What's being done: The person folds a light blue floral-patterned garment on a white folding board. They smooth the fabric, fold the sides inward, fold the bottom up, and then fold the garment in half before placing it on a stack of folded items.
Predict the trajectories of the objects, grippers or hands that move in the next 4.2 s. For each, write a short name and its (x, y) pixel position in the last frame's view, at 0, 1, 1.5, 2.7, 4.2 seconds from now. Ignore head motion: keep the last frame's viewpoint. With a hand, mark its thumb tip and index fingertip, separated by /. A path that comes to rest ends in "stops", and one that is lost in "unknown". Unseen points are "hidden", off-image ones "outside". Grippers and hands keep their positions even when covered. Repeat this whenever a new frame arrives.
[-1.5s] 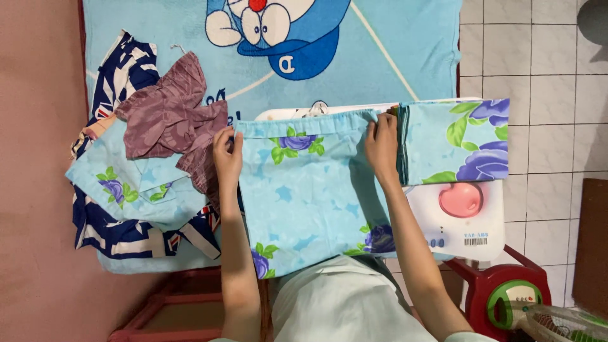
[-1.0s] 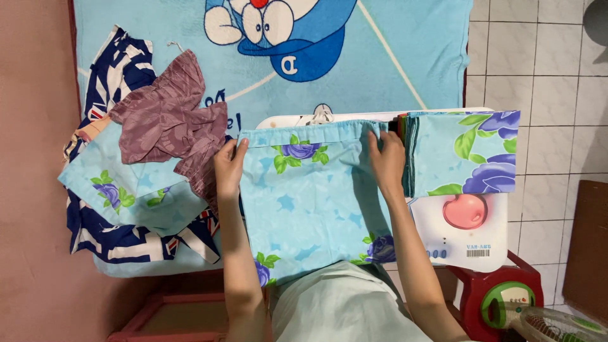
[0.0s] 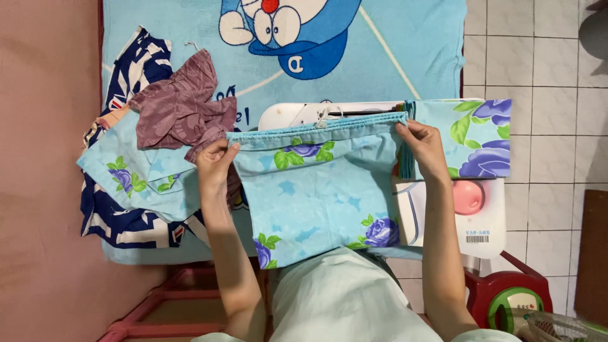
light blue floral drawstring cloth: (318, 188) (343, 236) (352, 275) (327, 209) (313, 183)
left hand: (240, 146)/(233, 146) (255, 226)/(249, 226) (267, 292)/(256, 296) (241, 179)/(237, 179) (245, 165)/(245, 170)
right hand: (398, 127)/(394, 123) (432, 207)/(426, 200) (442, 252)/(434, 247) (405, 153)/(397, 149) (384, 156)/(381, 142)

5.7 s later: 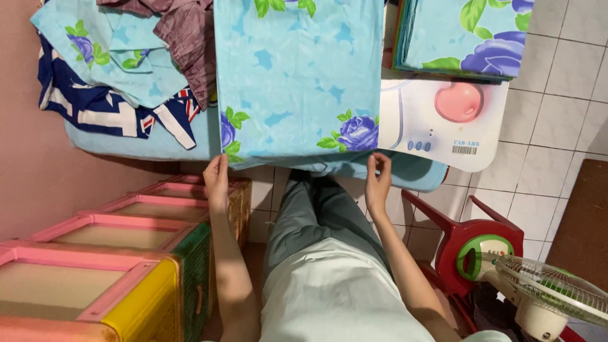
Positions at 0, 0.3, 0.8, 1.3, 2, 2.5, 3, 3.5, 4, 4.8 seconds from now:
light blue floral drawstring cloth: (298, 76) (299, 79) (299, 85) (299, 86) (301, 87) (301, 93) (304, 98) (298, 91) (292, 54) (288, 44)
left hand: (225, 155)/(229, 153) (228, 157)/(230, 155) (240, 165)/(242, 165) (236, 172)/(226, 174) (234, 183)/(233, 179) (234, 190)/(231, 181) (223, 194)/(224, 188) (214, 180)/(211, 176) (186, 58)/(185, 50) outside/(206, 6)
right hand: (371, 158)/(374, 155) (368, 150)/(369, 146) (362, 162)/(363, 161) (360, 170)/(372, 159) (360, 182)/(361, 176) (364, 191)/(369, 186) (385, 189)/(388, 189) (404, 172)/(405, 175) (406, 62)/(416, 44) (369, 15)/outside

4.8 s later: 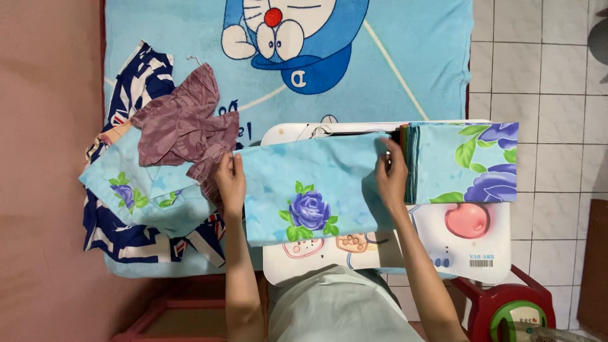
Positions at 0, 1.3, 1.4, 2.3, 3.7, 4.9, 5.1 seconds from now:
light blue floral drawstring cloth: (316, 188) (316, 182) (318, 184) (340, 324) (355, 268) (310, 206) (310, 207)
left hand: (237, 156)/(240, 160) (267, 240)/(260, 229) (266, 242)/(260, 232) outside (278, 263)/(271, 261) (269, 266)/(264, 264) (268, 258)/(263, 257)
right hand: (383, 158)/(382, 140) (380, 231)/(377, 226) (381, 232)/(378, 227) (431, 318)/(428, 321) (438, 231)/(433, 224) (277, 158)/(264, 147) (328, 181)/(323, 166)

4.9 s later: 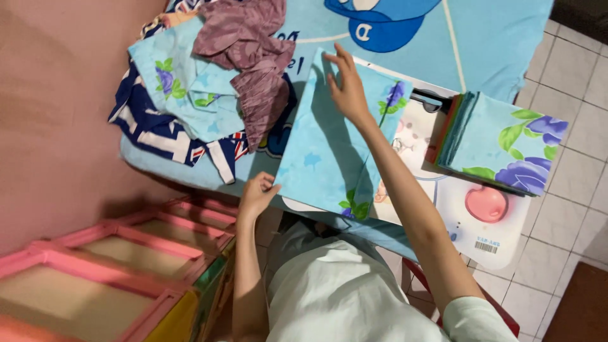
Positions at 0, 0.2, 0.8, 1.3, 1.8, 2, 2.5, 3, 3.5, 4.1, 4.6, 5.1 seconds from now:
light blue floral drawstring cloth: (340, 138) (340, 139) (337, 143) (340, 144) (339, 143) (340, 141) (336, 141) (341, 140) (343, 138) (347, 140) (349, 138) (350, 150)
left hand: (278, 187)/(273, 184) (281, 178)/(275, 178) (309, 101)/(302, 105) (315, 76)/(310, 84) (315, 67)/(311, 77) (315, 68)/(310, 77) (311, 69)/(307, 79) (309, 64)/(308, 77) (307, 67)/(304, 81) (307, 110)/(298, 119) (296, 174)/(292, 181) (302, 195)/(297, 200)
right hand: (330, 77)/(324, 58) (368, 115)/(371, 96) (399, 140)/(395, 136) (401, 125)/(400, 120) (396, 115)/(395, 119) (405, 113)/(398, 116) (403, 117)/(398, 121) (403, 110)/(400, 117) (403, 113)/(401, 121) (406, 138)/(402, 141) (390, 189)/(396, 181) (397, 200)/(397, 196)

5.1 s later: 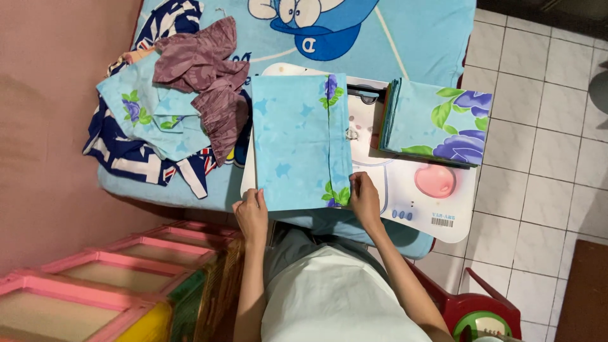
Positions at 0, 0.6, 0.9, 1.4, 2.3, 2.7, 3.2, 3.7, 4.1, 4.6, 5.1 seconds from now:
left hand: (262, 191)/(259, 196) (293, 161)/(284, 151) (280, 128)/(273, 119) (280, 129)/(270, 114) (320, 108)/(321, 89) (276, 91)/(261, 72) (304, 97)/(291, 74) (322, 121)/(316, 101) (270, 126)/(252, 111) (321, 153)/(311, 133) (288, 176)/(268, 162)
right hand: (353, 183)/(351, 180) (338, 158)/(337, 143) (333, 148)/(335, 131) (336, 145)/(339, 121) (336, 107)/(327, 83) (336, 111)/(331, 82) (336, 109)/(330, 81) (336, 107)/(330, 82) (336, 103)/(331, 82) (332, 144)/(332, 128) (339, 177)/(340, 162)

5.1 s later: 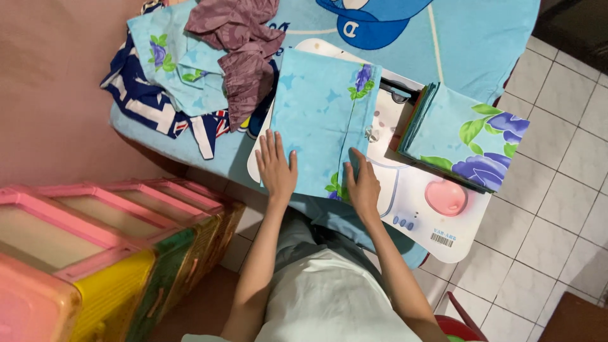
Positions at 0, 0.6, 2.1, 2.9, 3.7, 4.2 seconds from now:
light blue floral drawstring cloth: (322, 125) (323, 132) (319, 139) (325, 119) stops
left hand: (295, 152)/(278, 133) (291, 184)/(284, 165) (269, 149)/(287, 140) (290, 109)/(281, 126) (289, 108)/(282, 111) (288, 86)/(295, 79)
right hand: (347, 163)/(351, 149) (353, 189)/(353, 175) (366, 161)/(347, 146) (360, 138)/(365, 145) (369, 125)/(369, 136) (370, 127)/(369, 135)

